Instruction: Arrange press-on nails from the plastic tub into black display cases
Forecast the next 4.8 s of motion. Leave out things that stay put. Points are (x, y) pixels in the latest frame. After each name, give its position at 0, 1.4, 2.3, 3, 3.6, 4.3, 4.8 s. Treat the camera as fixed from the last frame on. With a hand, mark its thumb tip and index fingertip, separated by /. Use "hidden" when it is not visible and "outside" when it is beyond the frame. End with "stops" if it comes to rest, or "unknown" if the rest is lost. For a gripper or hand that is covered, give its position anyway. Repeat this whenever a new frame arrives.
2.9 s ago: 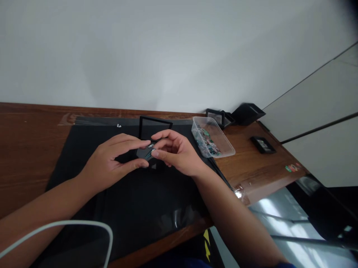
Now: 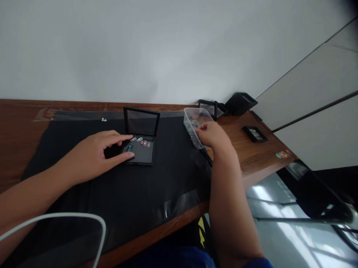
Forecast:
right hand: (196, 130)/(197, 132) (142, 154)/(138, 156) (141, 153)/(142, 150) (138, 155)/(137, 158) (141, 153)/(140, 154) (143, 150)/(143, 151) (141, 157)/(142, 160)

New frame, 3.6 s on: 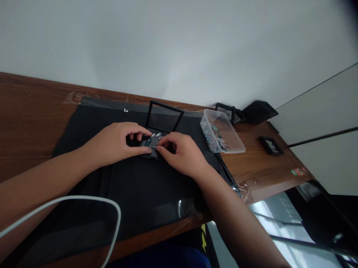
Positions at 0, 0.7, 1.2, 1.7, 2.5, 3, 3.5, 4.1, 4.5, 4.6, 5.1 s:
left hand: (152, 149)/(150, 137) (152, 152)/(150, 139) (147, 144)/(151, 139) (149, 146)/(152, 141) (148, 149)/(152, 143) (149, 148)/(152, 138) (151, 147)/(153, 140) (151, 148)/(153, 138) (151, 145)/(155, 129) (151, 145)/(153, 132) (151, 146)/(153, 132)
right hand: (158, 148)/(157, 149) (161, 146)/(160, 146) (158, 152)/(159, 155) (153, 155)/(151, 154) (156, 150)/(158, 144) (155, 147)/(155, 142) (162, 143)/(163, 138) (163, 143)/(162, 139) (159, 142)/(157, 135) stops

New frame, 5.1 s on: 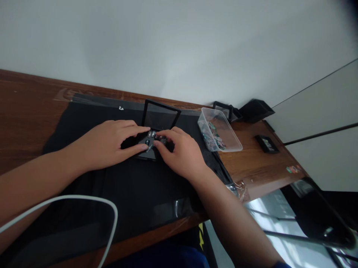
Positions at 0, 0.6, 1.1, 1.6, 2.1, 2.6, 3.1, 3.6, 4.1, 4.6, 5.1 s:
gray press-on nail with white crescent: hidden hidden hidden hidden hidden hidden (163, 145) (159, 146) (156, 146) (155, 146) (151, 144)
left hand: (147, 145)/(150, 130) (146, 151)/(147, 128) (143, 133)/(145, 127) (146, 133)/(147, 128) (144, 132)/(145, 129) (145, 131)/(146, 131) (149, 145)/(157, 133) (151, 151)/(165, 145) (152, 147)/(159, 145) (152, 146)/(155, 143) (153, 144)/(157, 140)
right hand: (155, 142)/(154, 136) (218, 125)/(216, 122) (208, 141)/(209, 142) unknown

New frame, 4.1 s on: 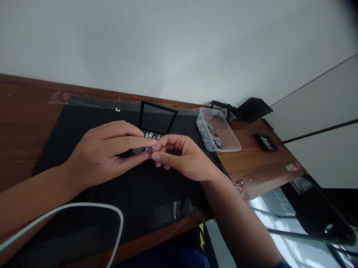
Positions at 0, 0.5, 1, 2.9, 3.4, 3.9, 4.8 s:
gray press-on nail with white crescent: (153, 147) (152, 148) (148, 146) (145, 143) (155, 149) (157, 150) (152, 148)
left hand: (149, 148)/(156, 146) (149, 148)/(152, 145) (150, 146)/(153, 142) (149, 145)/(146, 138) (160, 152)/(154, 146) (157, 150)/(161, 145) (146, 142)/(148, 137)
right hand: (144, 166)/(152, 153) (144, 166)/(154, 155) (146, 158)/(158, 155) unknown

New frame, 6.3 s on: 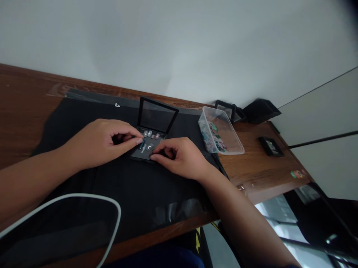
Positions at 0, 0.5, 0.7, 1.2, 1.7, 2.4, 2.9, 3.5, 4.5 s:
left hand: (142, 141)/(140, 140) (142, 141)/(141, 140) (142, 142)/(141, 140) (143, 143)/(141, 141) (140, 141)/(141, 141) (143, 149)/(147, 140) (145, 151)/(146, 140) (144, 146)/(147, 144) (143, 145)/(145, 143)
right hand: (151, 157)/(153, 156) (146, 154)/(157, 157) (148, 156)/(153, 153) (158, 150)/(160, 154) (157, 157)/(152, 157) (158, 157)/(149, 154) (156, 158)/(151, 155) (152, 156)/(152, 148) (149, 152)/(152, 148)

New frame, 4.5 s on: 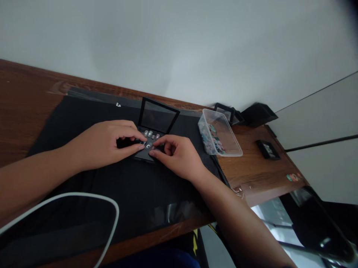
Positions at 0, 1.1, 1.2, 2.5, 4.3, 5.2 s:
left hand: (143, 145)/(145, 143) (145, 150)/(152, 151) (146, 149)/(152, 150) (143, 139)/(145, 138) (142, 139)/(146, 135) (141, 136)/(143, 135)
right hand: (149, 153)/(152, 148) (151, 153)/(154, 147) (150, 156)/(152, 147) (211, 142)/(210, 144) (211, 140)/(210, 142) (213, 129)/(215, 130)

